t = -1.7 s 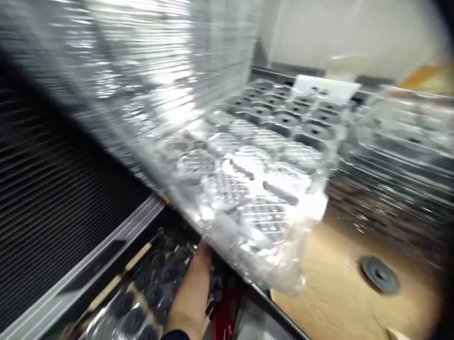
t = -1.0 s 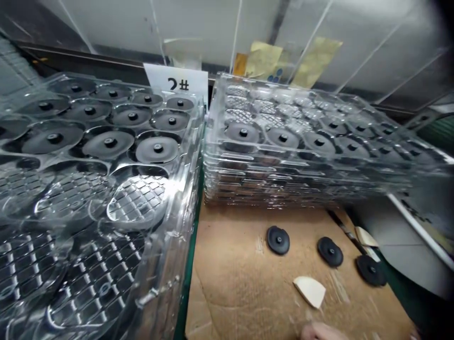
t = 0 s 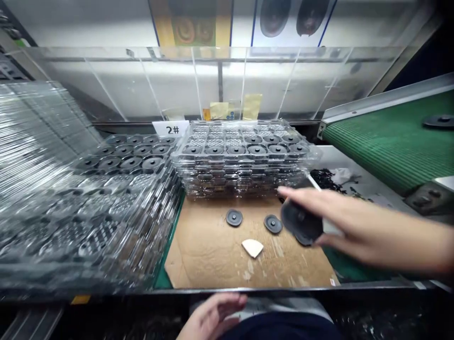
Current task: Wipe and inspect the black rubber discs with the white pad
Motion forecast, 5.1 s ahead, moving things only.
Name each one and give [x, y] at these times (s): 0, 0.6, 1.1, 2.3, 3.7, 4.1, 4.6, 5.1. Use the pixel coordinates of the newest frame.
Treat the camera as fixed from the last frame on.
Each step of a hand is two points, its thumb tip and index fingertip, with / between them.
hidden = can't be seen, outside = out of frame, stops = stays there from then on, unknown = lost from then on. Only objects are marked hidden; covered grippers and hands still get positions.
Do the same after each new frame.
black rubber disc: [302, 219] [258, 327] [247, 297] [248, 285] [261, 278] [270, 272] [271, 276] [270, 277]
left hand: [229, 280]/[243, 281] [233, 303]/[264, 290] [229, 266]/[247, 252] [232, 250]/[245, 239] [242, 256]/[247, 242] [275, 282]/[260, 240] [279, 288]/[262, 245] [285, 301]/[259, 250]
right hand: [314, 225]/[290, 187] outside/[291, 294] [258, 315]/[251, 263] [252, 283]/[246, 249] [267, 282]/[261, 249] [276, 274]/[273, 243] [277, 280]/[273, 247] [274, 280]/[271, 248]

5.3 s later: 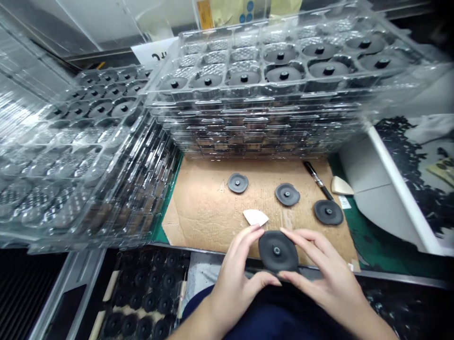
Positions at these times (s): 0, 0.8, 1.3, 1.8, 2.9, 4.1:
black rubber disc: [278, 251] [380, 247] stops
black rubber disc: [328, 212] [328, 212] [335, 218] [252, 265] [222, 266] [261, 270]
left hand: [276, 283]/[261, 233] [286, 277]/[297, 263] [282, 270]/[290, 263] [233, 250]/[263, 243] [198, 251]/[236, 250] [241, 250]/[285, 274]
right hand: [288, 267]/[288, 233] [386, 256]/[389, 241] [325, 227]/[354, 201] [260, 279]/[257, 236] [227, 287]/[225, 229] [267, 290]/[274, 247]

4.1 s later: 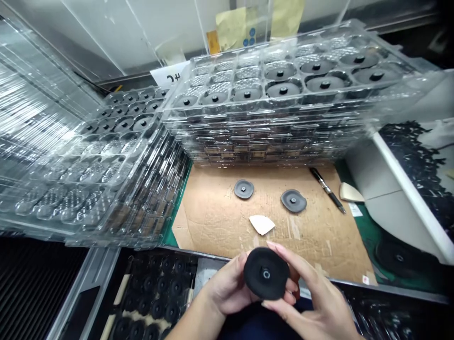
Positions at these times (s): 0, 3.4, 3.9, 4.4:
right hand: [273, 293]/[278, 249] [414, 265]/outside unknown

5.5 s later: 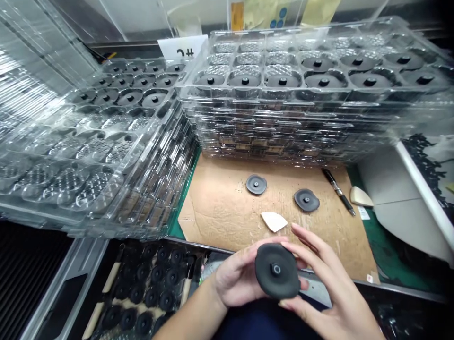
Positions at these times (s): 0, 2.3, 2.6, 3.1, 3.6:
black rubber disc: [277, 270] [314, 306] [310, 272] [266, 250] [267, 255]
white wedge-shaped pad: [274, 221] [304, 264] [297, 238] [290, 285] [278, 238]
left hand: [261, 248]/[288, 242] [336, 282]/[325, 251] [318, 277]/[323, 246] [279, 268]/[269, 223] [271, 261]/[271, 227]
right hand: [283, 293]/[285, 245] [372, 291]/[334, 268] [309, 242]/[298, 228] [307, 286]/[280, 263] [305, 274]/[276, 248]

